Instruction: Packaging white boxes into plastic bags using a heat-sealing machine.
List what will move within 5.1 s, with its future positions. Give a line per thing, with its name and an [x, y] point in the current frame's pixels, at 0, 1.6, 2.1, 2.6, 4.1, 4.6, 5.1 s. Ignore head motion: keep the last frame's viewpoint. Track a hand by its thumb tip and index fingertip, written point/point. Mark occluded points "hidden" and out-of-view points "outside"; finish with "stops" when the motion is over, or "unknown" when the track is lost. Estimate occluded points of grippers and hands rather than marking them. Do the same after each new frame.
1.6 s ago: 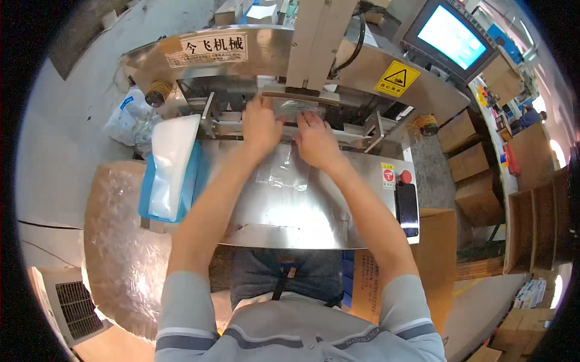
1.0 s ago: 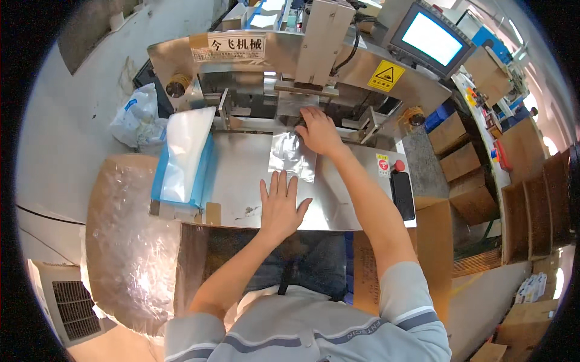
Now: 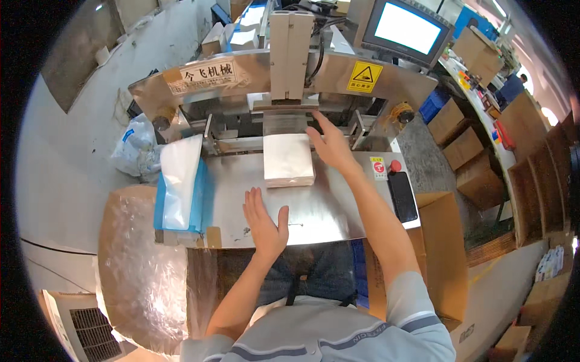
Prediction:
white box with printed logo: [288, 159] [348, 221] [447, 251] [390, 267] [420, 265] stops
left hand: [287, 209]/[260, 191] [326, 201]/[318, 178] [292, 153]/[283, 147] [264, 187]/[255, 176] [193, 188]/[174, 172] [129, 154]/[121, 144] [158, 157]/[157, 153]
right hand: [310, 133]/[315, 119] [365, 221]/[373, 202] [450, 258]/[451, 258] [390, 280]/[386, 282] [405, 255]/[403, 259] [421, 258]/[423, 255] [442, 254]/[447, 246]

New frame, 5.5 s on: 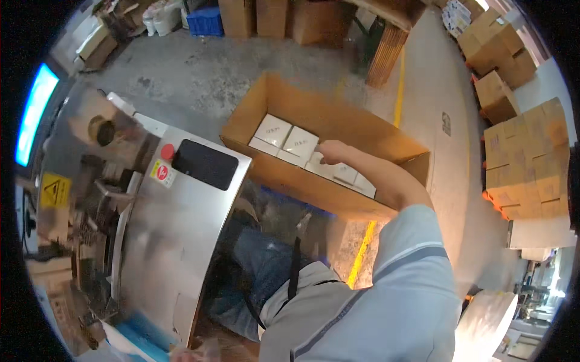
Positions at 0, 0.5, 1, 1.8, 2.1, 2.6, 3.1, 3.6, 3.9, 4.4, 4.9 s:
white box with printed logo: [319, 166] [337, 176] [332, 165] [319, 146] [319, 146] [319, 146] [319, 146] [319, 146] [319, 146] [319, 146] [326, 158]
white box with printed logo: [292, 158] [292, 158] [292, 158] [292, 158] [292, 158] [288, 163] [289, 164] [305, 155] [290, 161] [294, 152] [294, 152]
clear plastic bag: [210, 349] [214, 311] [216, 306] [221, 316] [223, 316] [231, 310] [237, 310] [243, 305] [241, 301] [241, 305] [246, 303]
left hand: [185, 355]/[191, 350] [210, 307]/[214, 305] [213, 303]/[213, 296] [217, 313]/[217, 307] [217, 316]/[213, 308] [222, 309]/[221, 301] [227, 305]/[229, 302] [230, 299]/[232, 294] [231, 295]/[234, 292] [230, 301]/[232, 296] [233, 302]/[235, 297]
right hand: [325, 164]/[323, 155] [338, 191]/[343, 178] [331, 187]/[339, 187] [314, 152]/[315, 158] [310, 153]/[312, 158] [290, 179]/[275, 172] [304, 185]/[282, 175] [310, 169]/[318, 173] [303, 178]/[307, 184] [311, 148]/[308, 156] [330, 174]/[330, 184]

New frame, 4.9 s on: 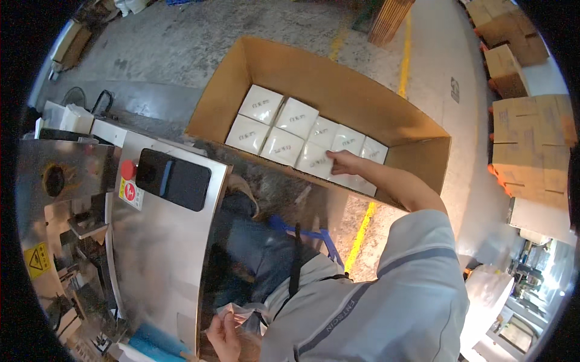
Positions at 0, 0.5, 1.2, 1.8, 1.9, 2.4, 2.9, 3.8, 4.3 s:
clear plastic bag: [243, 318] [220, 302] [216, 350] [212, 340] [211, 335] [177, 321] [129, 290] [127, 294] [122, 284]
left hand: [230, 318]/[231, 312] [206, 314]/[208, 305] [198, 338]/[215, 340] [208, 345]/[193, 337] [209, 341]/[202, 332] [151, 329]/[155, 323] [105, 281]/[99, 275] [171, 299]/[153, 303] [165, 309]/[146, 323]
right hand: [323, 151]/[322, 161] [254, 228]/[242, 195] [204, 342]/[197, 346] [210, 328]/[206, 325] [210, 325]/[205, 322] [152, 292]/[154, 286] [99, 268]/[96, 262] [109, 278]/[95, 269] [99, 275]/[87, 266]

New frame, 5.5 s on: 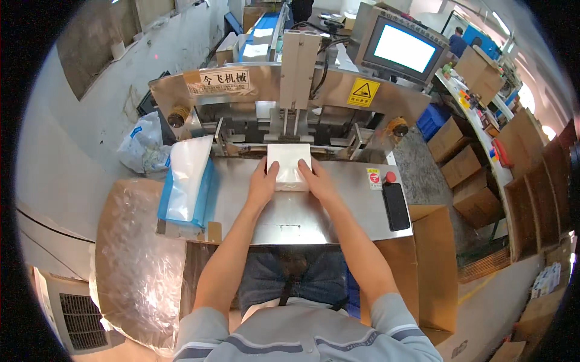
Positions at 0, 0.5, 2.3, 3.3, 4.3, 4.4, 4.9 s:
white box with printed logo: [289, 167] [290, 201] [398, 288] hidden hidden hidden hidden
left hand: [280, 164]/[274, 156] [270, 192]/[280, 191] [331, 231]/[333, 209] [291, 155]/[286, 158] [132, 224]/[132, 222] [129, 235]/[126, 233] [195, 156]/[180, 154]
right hand: [305, 163]/[317, 156] [313, 208]/[310, 194] [390, 301]/[392, 301] [372, 243]/[370, 235] [366, 243]/[363, 236] [364, 239]/[362, 233] [369, 242]/[368, 233]

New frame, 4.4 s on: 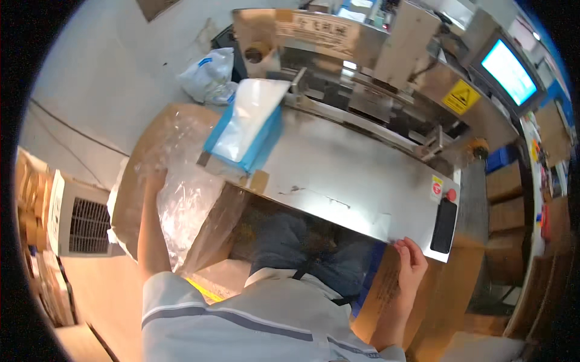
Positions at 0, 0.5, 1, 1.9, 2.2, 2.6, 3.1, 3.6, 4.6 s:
clear plastic bag: hidden [264, 109] [256, 106] [335, 260] [332, 250] [334, 240] [352, 151] [367, 142] [363, 138]
left hand: [169, 158]/[166, 155] [263, 99]/[249, 92] [266, 109]/[270, 103] [332, 249]/[348, 238] [322, 247]/[325, 242] [317, 221]/[317, 217] [357, 115]/[349, 121] [363, 156]/[360, 138] [354, 187]/[343, 158]
right hand: [405, 248]/[405, 239] [409, 253]/[411, 243] [401, 240]/[416, 224] [337, 253]/[342, 251] [341, 258]/[347, 255] [357, 256]/[355, 253] [390, 140]/[389, 142] [376, 131]/[384, 116] [378, 116]/[385, 106]

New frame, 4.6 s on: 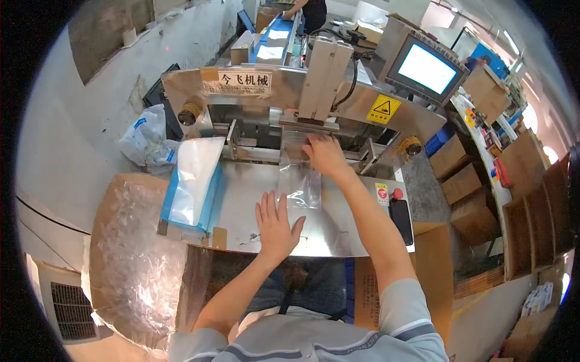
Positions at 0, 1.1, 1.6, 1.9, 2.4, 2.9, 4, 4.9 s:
white box with printed logo: hidden [300, 176] [313, 210] [351, 247] [439, 293] [390, 307] hidden hidden
left hand: [304, 219]/[287, 197] [286, 175]/[267, 166] [283, 189]/[282, 187] [321, 187]/[314, 177] [312, 161]/[306, 156] [322, 227]/[324, 208] [127, 202]/[143, 203] [178, 147]/[177, 144]
right hand: [309, 148]/[313, 136] [326, 180]/[335, 173] [323, 207]/[334, 188] [362, 251]/[375, 222] [436, 300]/[454, 288] [391, 312]/[395, 309] [427, 268]/[427, 264] [431, 244]/[429, 239]

